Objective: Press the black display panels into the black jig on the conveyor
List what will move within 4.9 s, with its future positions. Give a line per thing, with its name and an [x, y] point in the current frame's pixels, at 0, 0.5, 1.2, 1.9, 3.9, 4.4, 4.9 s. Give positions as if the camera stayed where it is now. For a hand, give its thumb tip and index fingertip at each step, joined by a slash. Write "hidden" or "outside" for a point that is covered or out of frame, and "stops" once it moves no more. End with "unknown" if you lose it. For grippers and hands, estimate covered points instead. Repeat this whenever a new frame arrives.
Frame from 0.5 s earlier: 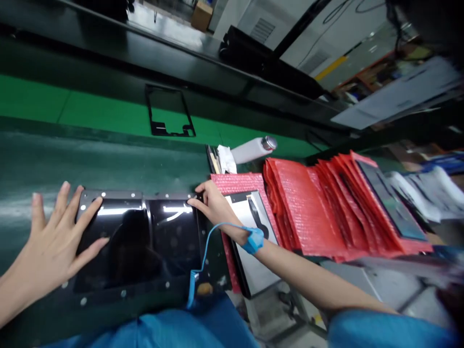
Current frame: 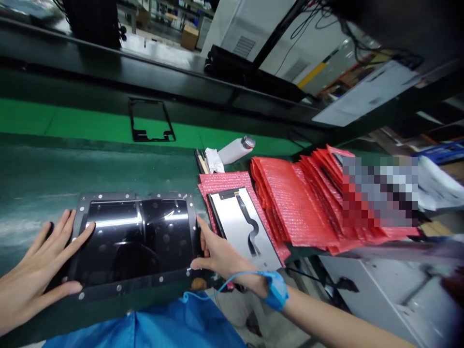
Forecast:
black display panel with silver back: [135, 240] [135, 238] [130, 247] [101, 242] outside stops
black display panel with silver back: [244, 230] [244, 230] [244, 230] hidden [322, 281] [229, 267] [145, 255]
right hand: [193, 265]/[193, 214] [195, 257]/[198, 216] [154, 206]/[138, 196] [140, 162]/[138, 145] [318, 305]/[312, 275] unknown

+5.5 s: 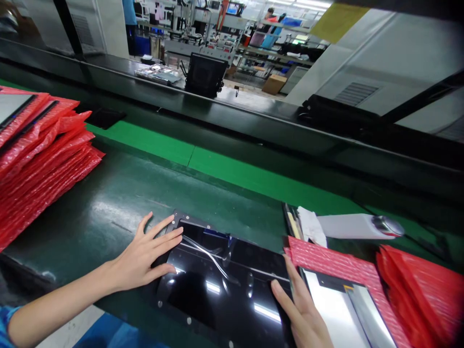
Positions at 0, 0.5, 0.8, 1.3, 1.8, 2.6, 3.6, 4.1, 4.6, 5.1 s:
black display panel with silver back: [226, 285] [224, 287] [224, 297] [226, 292] [216, 282] [210, 277] [201, 272] [213, 278] [222, 293] [229, 304]
left hand: [172, 266]/[184, 236] [171, 264]/[184, 236] [164, 255]/[178, 233] [166, 273]/[183, 243] [165, 281]/[181, 243] [177, 246]/[189, 220] unknown
right hand: [275, 275]/[287, 253] [270, 277]/[282, 256] [263, 276]/[282, 257] [265, 277]/[285, 260] [271, 284]/[270, 262] [266, 263]/[269, 250] outside/[273, 287] [272, 331]/[278, 281] [232, 253]/[223, 235] [248, 257]/[236, 230]

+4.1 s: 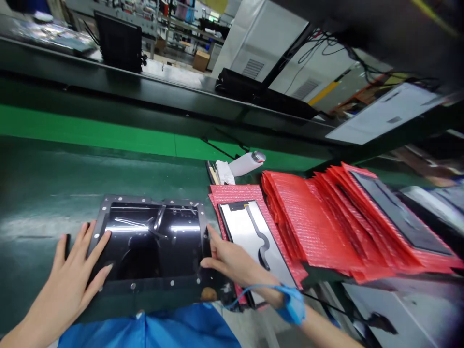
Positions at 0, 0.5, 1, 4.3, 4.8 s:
black display panel with silver back: [151, 242] [158, 244] [157, 243] [42, 113] [42, 113]
left hand: [108, 266]/[109, 231] [119, 289]/[103, 232] [97, 271]/[105, 234] [114, 215]/[139, 229] [107, 227]/[144, 232]
right hand: [203, 257]/[205, 221] [165, 214]/[156, 203] [168, 211]/[160, 194] unknown

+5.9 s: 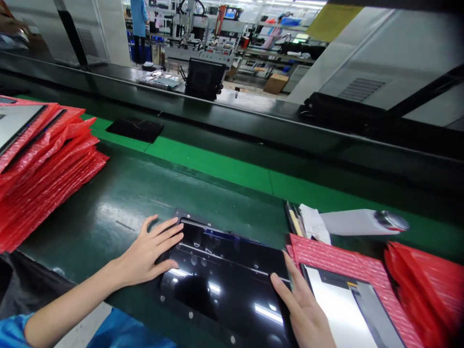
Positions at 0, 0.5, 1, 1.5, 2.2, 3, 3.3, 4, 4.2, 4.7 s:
black display panel with silver back: [228, 282] [227, 282] [224, 284] [228, 288] [224, 279] [215, 274] [210, 273] stops
left hand: [175, 263]/[186, 235] [173, 259]/[186, 236] [169, 246]/[180, 228] [170, 251]/[183, 234] [173, 282]/[184, 234] [181, 269]/[181, 234] [188, 246]/[188, 216] [183, 244]/[191, 215] [181, 241]/[190, 215] [168, 272]/[181, 237]
right hand: [272, 271]/[285, 250] [271, 270]/[282, 252] [267, 269]/[282, 253] [264, 271]/[286, 256] [267, 276]/[276, 270] [287, 266]/[278, 251] [265, 256]/[272, 250] [266, 260]/[272, 249] [275, 245]/[279, 247] outside/[280, 288]

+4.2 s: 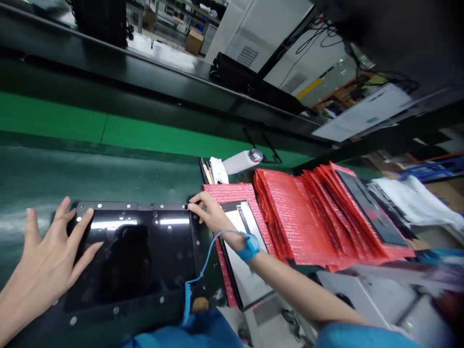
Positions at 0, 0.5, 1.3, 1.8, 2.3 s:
black display panel with silver back: [134, 256] [136, 256] [135, 254] [145, 257] [145, 254]
left hand: [94, 241]/[94, 207] [82, 285]/[89, 238] [88, 296]/[87, 242] [83, 272]/[86, 236] [92, 235]/[91, 210]
right hand: [190, 201]/[194, 201] [196, 285]/[198, 232] [198, 264]/[200, 238] [196, 259]/[199, 237] [198, 256]/[199, 238]

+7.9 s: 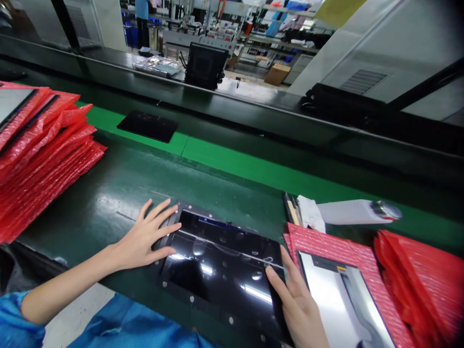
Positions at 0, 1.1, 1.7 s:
black display panel with silver back: [226, 271] [215, 262] [213, 261]
left hand: [172, 247]/[182, 223] [171, 257]/[185, 231] [184, 244]/[192, 209]
right hand: [269, 263]/[282, 244] [281, 269]/[275, 253] [269, 249]/[271, 237]

